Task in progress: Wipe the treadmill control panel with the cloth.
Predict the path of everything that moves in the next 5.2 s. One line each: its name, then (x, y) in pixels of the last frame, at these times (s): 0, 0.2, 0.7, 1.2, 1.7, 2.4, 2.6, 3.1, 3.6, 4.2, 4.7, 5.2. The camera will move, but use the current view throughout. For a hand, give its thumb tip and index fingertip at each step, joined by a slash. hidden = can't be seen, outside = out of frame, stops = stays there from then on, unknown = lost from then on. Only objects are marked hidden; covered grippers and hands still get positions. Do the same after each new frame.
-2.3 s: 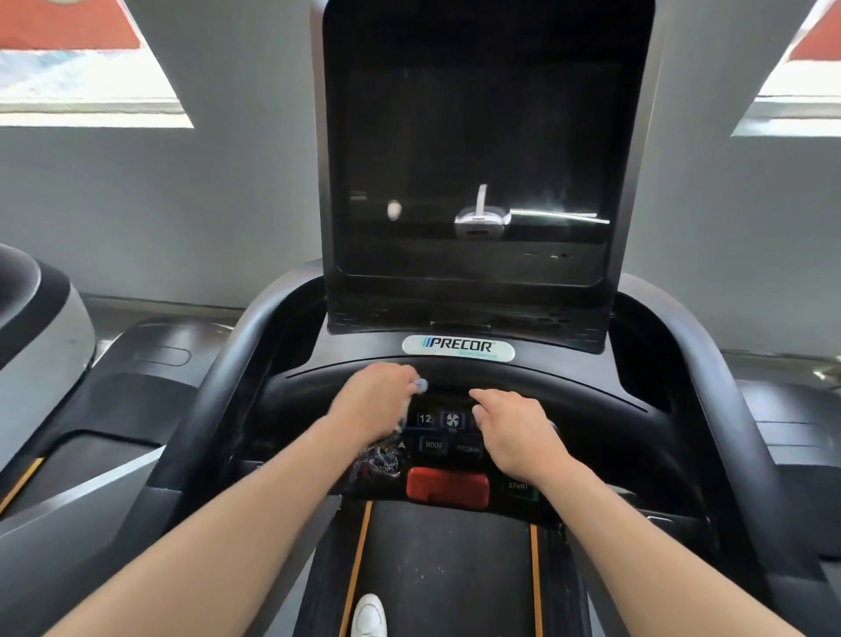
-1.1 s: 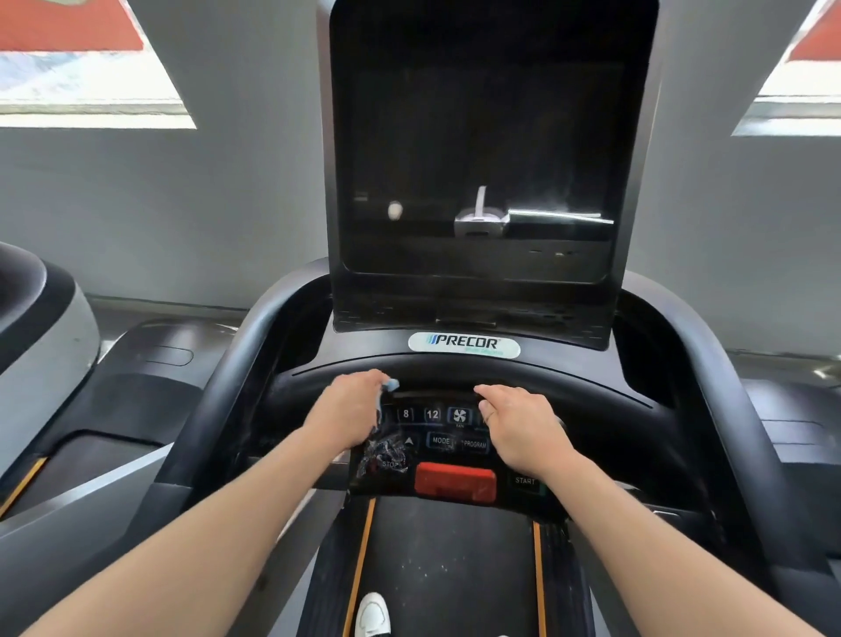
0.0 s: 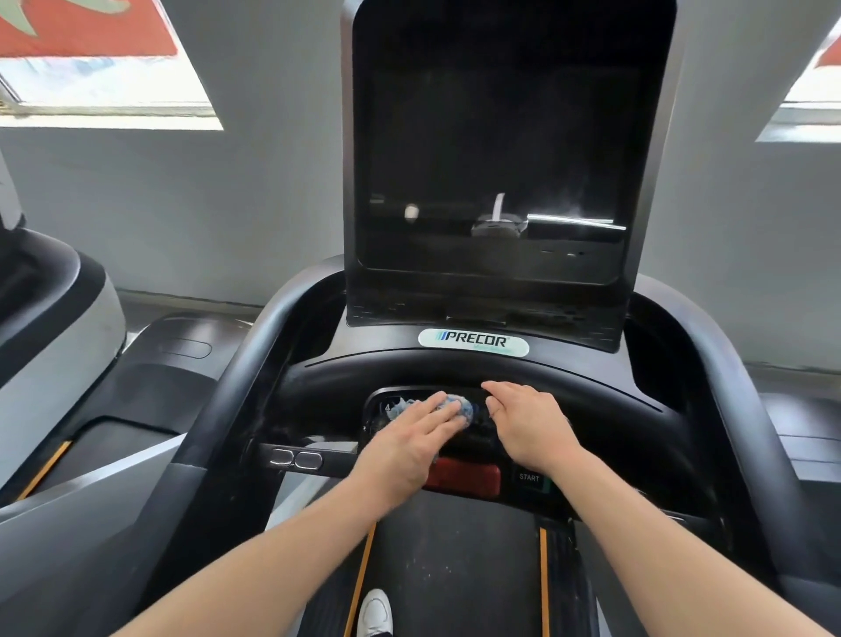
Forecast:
blue patterned cloth: (436, 408) (434, 437) (396, 420) (400, 429) (381, 410) (381, 402) (385, 449) (392, 429) (387, 424) (402, 476) (384, 470) (315, 468)
left hand: (428, 442)/(456, 421) (443, 470)/(462, 460) (390, 448)/(416, 423) (403, 468)/(422, 445) (390, 443)/(406, 423) (389, 427)/(403, 410) (396, 481)/(412, 464) (394, 449)/(410, 437) (380, 450)/(394, 434) (402, 501)/(413, 484) (374, 467)/(373, 454) (294, 461)/(299, 441)

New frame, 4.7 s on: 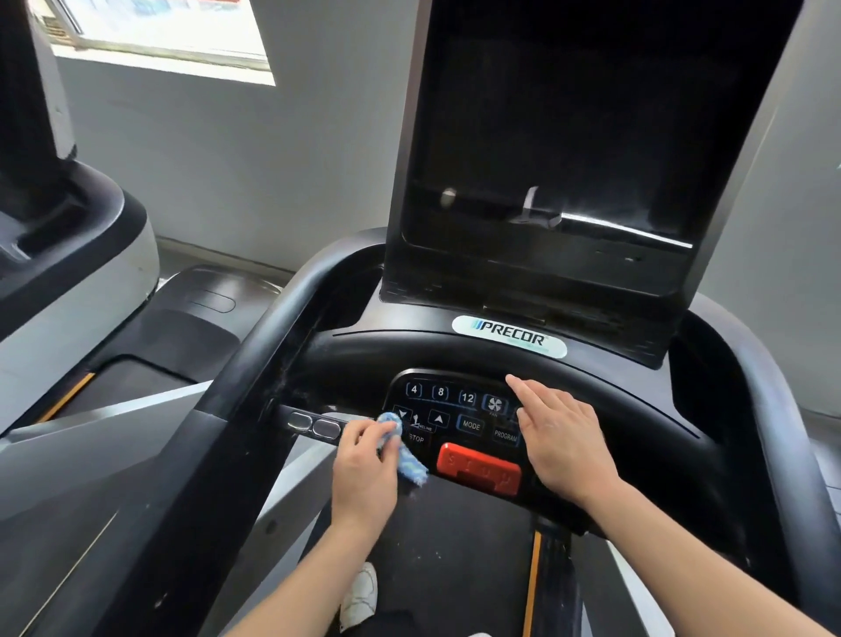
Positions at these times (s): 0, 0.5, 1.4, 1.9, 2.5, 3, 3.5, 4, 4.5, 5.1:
blue patterned cloth: (402, 450) (334, 437) (387, 384) (389, 433) (386, 411) (408, 361) (429, 431) (439, 375) (403, 496) (425, 403)
left hand: (393, 446)/(393, 433) (315, 427)/(322, 408) (379, 383)/(378, 362) (385, 453)/(385, 433) (369, 424)/(375, 395) (392, 373)/(399, 354) (412, 457)/(435, 437) (439, 392)/(448, 375) (396, 508)/(406, 506) (368, 405)/(381, 384)
right hand: (526, 409)/(517, 374) (525, 410)/(516, 375) (524, 413)/(517, 377) (524, 413)/(516, 380) (525, 413)/(516, 380) (524, 413)/(516, 379) (525, 411)/(517, 377) (525, 412)/(516, 378) (519, 419)/(517, 376) (429, 416)/(436, 400)

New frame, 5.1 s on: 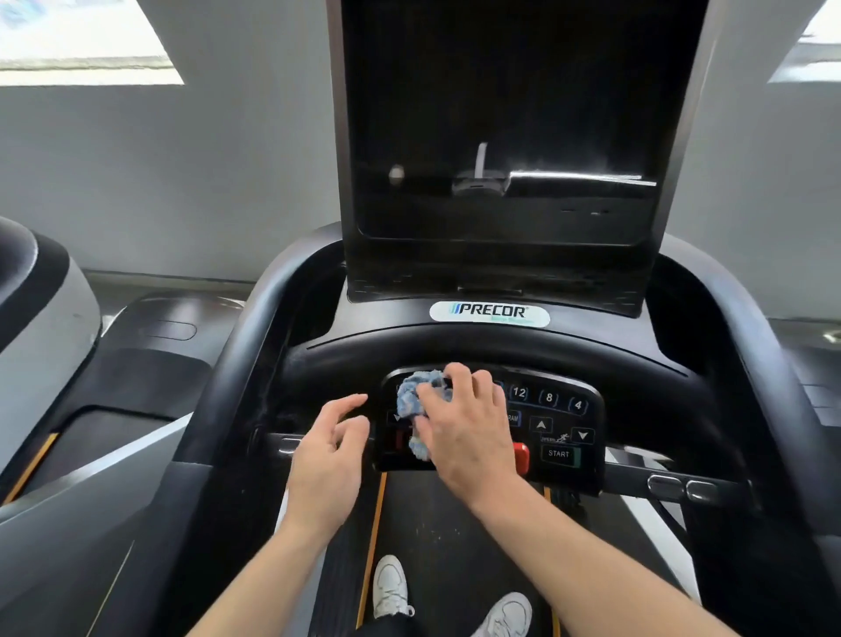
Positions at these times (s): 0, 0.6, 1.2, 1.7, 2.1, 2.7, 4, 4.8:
blue patterned cloth: (419, 403) (485, 399) (572, 413) (495, 371) (587, 404) (579, 480) (474, 433) (519, 481)
left hand: (360, 421)/(370, 397) (372, 403)/(385, 380) (380, 404)/(389, 370) stops
right hand: (426, 417)/(429, 399) (490, 425)/(486, 384) (594, 415)/(603, 397) (500, 378)/(511, 359) (606, 401)/(610, 411) (559, 501)/(580, 495) (475, 438)/(481, 445) (524, 485)/(545, 467)

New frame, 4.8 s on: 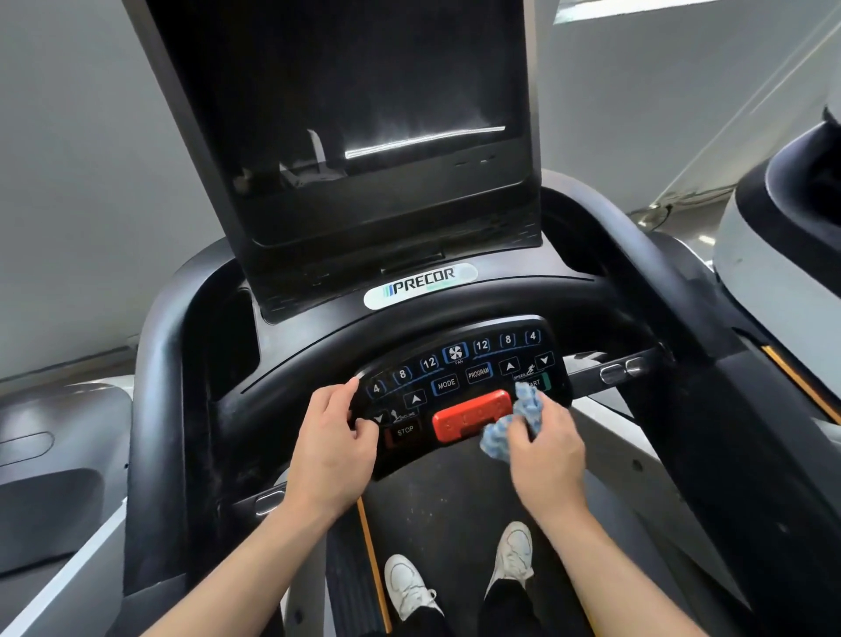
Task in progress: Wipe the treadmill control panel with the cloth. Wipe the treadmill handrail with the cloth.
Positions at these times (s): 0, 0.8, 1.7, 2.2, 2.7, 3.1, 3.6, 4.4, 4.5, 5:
blue patterned cloth: (513, 423) (431, 483) (257, 442) (262, 436) (269, 445) (274, 452) (252, 458) (241, 427) (224, 428) (224, 429)
left hand: (359, 418)/(354, 376) (366, 437)/(361, 398) (231, 458)/(206, 448) (294, 501)/(276, 491) (296, 492)/(275, 485) (324, 489)/(299, 482) (318, 488)/(296, 484) stops
right hand: (519, 423)/(528, 400) (445, 473)/(423, 461) (252, 410)/(256, 393) (283, 411)/(264, 416) (290, 446)/(284, 448) (292, 438)/(275, 456) (272, 438)/(244, 457) (274, 426)/(226, 403) (252, 442)/(206, 410) (250, 437)/(212, 410)

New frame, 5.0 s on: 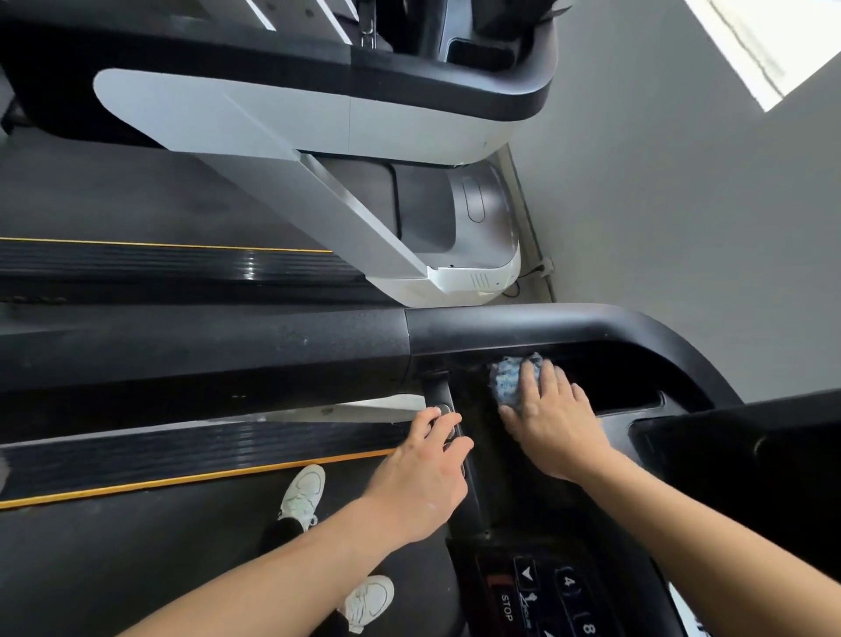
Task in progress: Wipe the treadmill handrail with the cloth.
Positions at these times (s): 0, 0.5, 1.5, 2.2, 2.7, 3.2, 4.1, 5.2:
blue patterned cloth: (516, 380) (432, 405) (440, 398) (517, 456) (478, 382) (536, 343) (476, 364) outside
left hand: (456, 473)/(462, 447) (398, 428)/(418, 414) (439, 409)/(429, 422) (512, 446)/(514, 449) (470, 336)/(487, 336) (538, 351)/(543, 297) (453, 368)/(457, 340) outside
right hand: (508, 406)/(534, 368) (419, 423)/(439, 401) (423, 438)/(447, 393) (507, 472)/(504, 446) (487, 438)/(521, 425) (409, 573)/(403, 558) (430, 617)/(416, 600) outside

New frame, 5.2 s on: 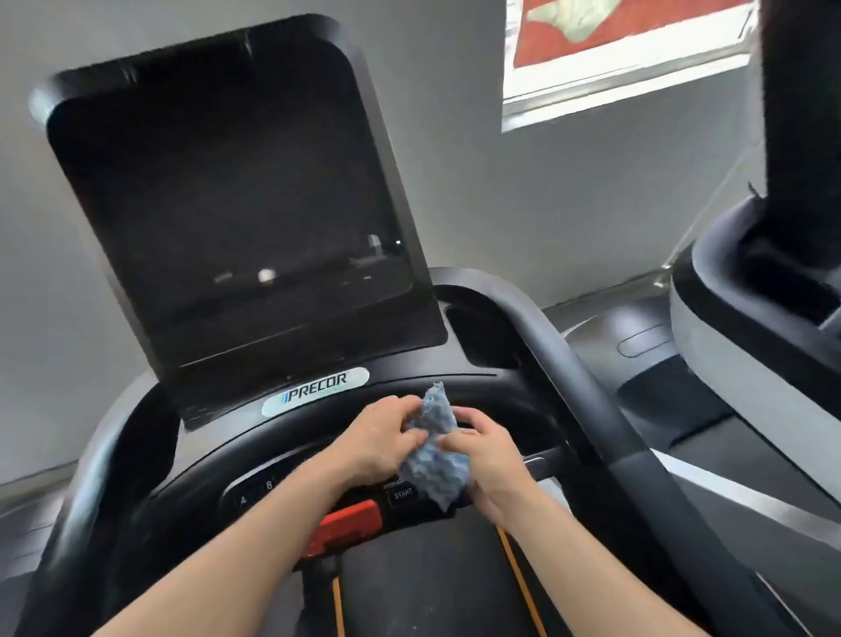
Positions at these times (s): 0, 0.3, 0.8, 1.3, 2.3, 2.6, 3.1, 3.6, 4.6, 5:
blue patterned cloth: (436, 447) (469, 413) (473, 437) (487, 420) (484, 408) (507, 392) (480, 394) (458, 405) (517, 460) (521, 462)
left hand: (421, 435)/(421, 426) (448, 393)/(471, 374) (466, 421)/(460, 411) (455, 445)/(474, 449) (454, 421)/(476, 437) (491, 416)/(519, 417) (459, 418)/(482, 423) (429, 421)/(441, 438) (445, 447)/(438, 456) (441, 452)/(428, 457)
right hand: (437, 454)/(436, 422) (479, 427)/(497, 419) (474, 458)/(477, 480) (474, 457)/(478, 474) (475, 460)/(481, 477) (475, 459)/(480, 476) (476, 459)/(481, 476) (476, 458)/(479, 475) (468, 469)/(469, 467) (463, 475)/(478, 468)

